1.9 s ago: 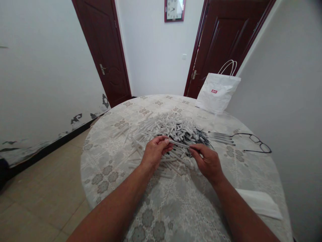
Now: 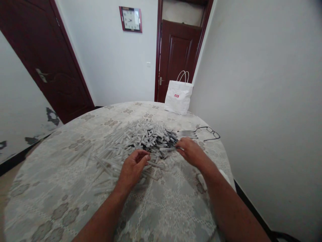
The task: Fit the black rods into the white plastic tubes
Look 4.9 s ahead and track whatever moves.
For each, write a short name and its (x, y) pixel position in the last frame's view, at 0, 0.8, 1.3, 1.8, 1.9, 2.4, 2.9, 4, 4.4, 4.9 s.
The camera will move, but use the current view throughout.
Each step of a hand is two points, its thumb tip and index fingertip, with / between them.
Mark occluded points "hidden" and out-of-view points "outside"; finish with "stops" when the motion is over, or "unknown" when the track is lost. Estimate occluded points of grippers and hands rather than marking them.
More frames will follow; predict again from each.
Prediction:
white plastic pen tube with black rod inside: (171, 149) (186, 138) stops
thin black rod: hidden hidden hidden hidden hidden hidden hidden hidden (176, 149) (169, 150)
left hand: (150, 156)/(149, 156) (147, 165)/(149, 163) (148, 167)/(151, 163) (148, 168)/(151, 165) (148, 168)/(151, 165) (146, 162)/(148, 161) (149, 154)/(149, 156) (143, 150)/(142, 154) (143, 151)/(143, 154) (140, 151)/(141, 152)
right hand: (178, 149)/(176, 149) (193, 139)/(192, 139) (193, 138)/(191, 139) (191, 140)/(191, 140) (186, 146)/(185, 146) (162, 166)/(163, 166) (156, 163)/(153, 160) (178, 153)/(177, 150) (177, 153)/(176, 151) (167, 150)/(167, 148)

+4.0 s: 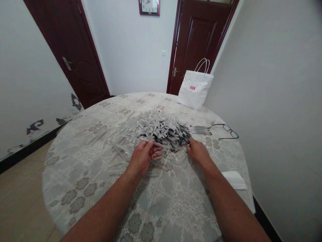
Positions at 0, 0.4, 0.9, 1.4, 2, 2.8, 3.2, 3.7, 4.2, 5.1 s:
thin black rod: hidden (188, 143) (182, 143) (184, 147) (183, 151) (174, 145) hidden hidden hidden hidden
right hand: (189, 147)/(188, 144) (188, 147)/(187, 145) (179, 143)/(180, 141) (175, 150)/(176, 147) (176, 148)/(171, 148) (186, 141)/(180, 136) (187, 138)/(182, 135) (180, 152)/(176, 151) (173, 152)/(172, 150) (173, 148)/(171, 146)

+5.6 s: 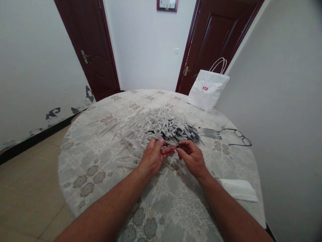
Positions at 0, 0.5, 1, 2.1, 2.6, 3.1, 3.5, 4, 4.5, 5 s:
white plastic pen tube: (165, 142) (164, 142) (166, 142) (168, 144) (168, 144) (168, 143) (168, 144) (169, 145) (172, 143) (193, 140)
left hand: (164, 139)/(162, 141) (165, 139)/(163, 141) (167, 140)/(164, 141) (168, 142)/(166, 143) (168, 142)/(166, 144) (168, 142)/(165, 143) (168, 142)/(166, 144) (169, 143)/(167, 144) (175, 148)/(173, 149) (176, 154)/(172, 152)
right hand: (178, 149)/(179, 145) (178, 149)/(178, 147) (180, 148)/(180, 147) (181, 150)/(180, 148) (181, 150)/(181, 148) (182, 150)/(181, 148) (181, 149)/(180, 153) (182, 149)/(181, 155) (185, 147)/(182, 146) (205, 138)/(201, 137)

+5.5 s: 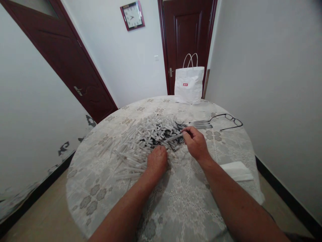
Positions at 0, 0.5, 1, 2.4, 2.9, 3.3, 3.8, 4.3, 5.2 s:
white plastic pen tube: (175, 137) (153, 141) (144, 145) (133, 148) (138, 150) (137, 150) (137, 148) (143, 152) (183, 129)
left hand: (166, 154)/(165, 154) (153, 149)/(153, 148) (151, 148)/(154, 148) (148, 146)/(151, 148) (147, 148)/(152, 151) (147, 147)/(152, 148) (148, 148)/(152, 156) (153, 151)/(156, 160) (152, 155)/(154, 155)
right hand: (184, 133)/(182, 133) (182, 134)/(180, 135) (178, 137)/(177, 137) (171, 143)/(172, 142) (168, 149)/(167, 150) (169, 148)/(168, 150) (171, 147)/(170, 150) (171, 152)/(170, 152) (204, 129)/(203, 130)

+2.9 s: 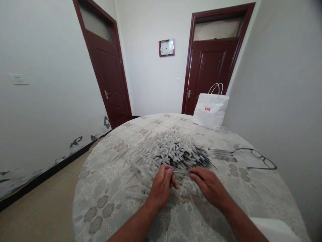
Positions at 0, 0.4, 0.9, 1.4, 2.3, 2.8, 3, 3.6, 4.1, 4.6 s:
white plastic pen tube: (181, 173) (181, 173) (181, 171) (184, 176) (219, 158) (221, 163) stops
thin black rod: hidden hidden hidden hidden hidden hidden (189, 171) (190, 169) (188, 168) (199, 165)
left hand: (170, 168)/(173, 172) (170, 167)/(174, 169) (171, 167)/(173, 178) (176, 173)/(176, 184) (172, 177)/(172, 177) (168, 180)/(172, 179) (168, 182)/(173, 181) (169, 184)/(173, 185) (166, 183)/(168, 179) (170, 177)/(171, 176)
right hand: (192, 175)/(188, 175) (193, 174)/(190, 176) (195, 174)/(192, 176) (194, 179)/(192, 179) (228, 160)/(227, 161) (228, 159)/(227, 160) (221, 166)/(220, 165) (194, 174)/(195, 173) (191, 174)/(194, 175) (195, 167)/(195, 167)

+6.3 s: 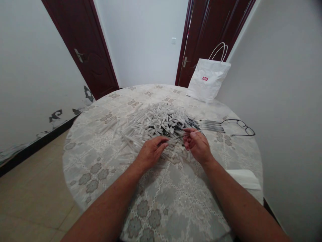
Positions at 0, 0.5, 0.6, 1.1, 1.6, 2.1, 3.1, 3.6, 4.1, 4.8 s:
white plastic pen tube: (168, 141) (170, 139) (171, 140) (167, 137) (168, 138) (166, 139) (156, 133) (156, 134) (158, 136) (162, 138)
left hand: (167, 144)/(170, 141) (165, 146)/(169, 139) (166, 145)/(166, 137) (163, 137)/(163, 135) (162, 135)/(163, 136) (163, 137)/(165, 136) (151, 130)/(152, 132) (158, 133)/(154, 133) (162, 135)/(158, 136) (166, 138)/(161, 138)
right hand: (191, 133)/(185, 131) (181, 138)/(177, 138) (180, 139)/(175, 139) (181, 139)/(174, 142) (182, 140)/(175, 142) (180, 142)/(176, 147) (187, 144)/(185, 144) (183, 146)/(183, 146) (178, 140)/(177, 139) (174, 143)/(174, 141)

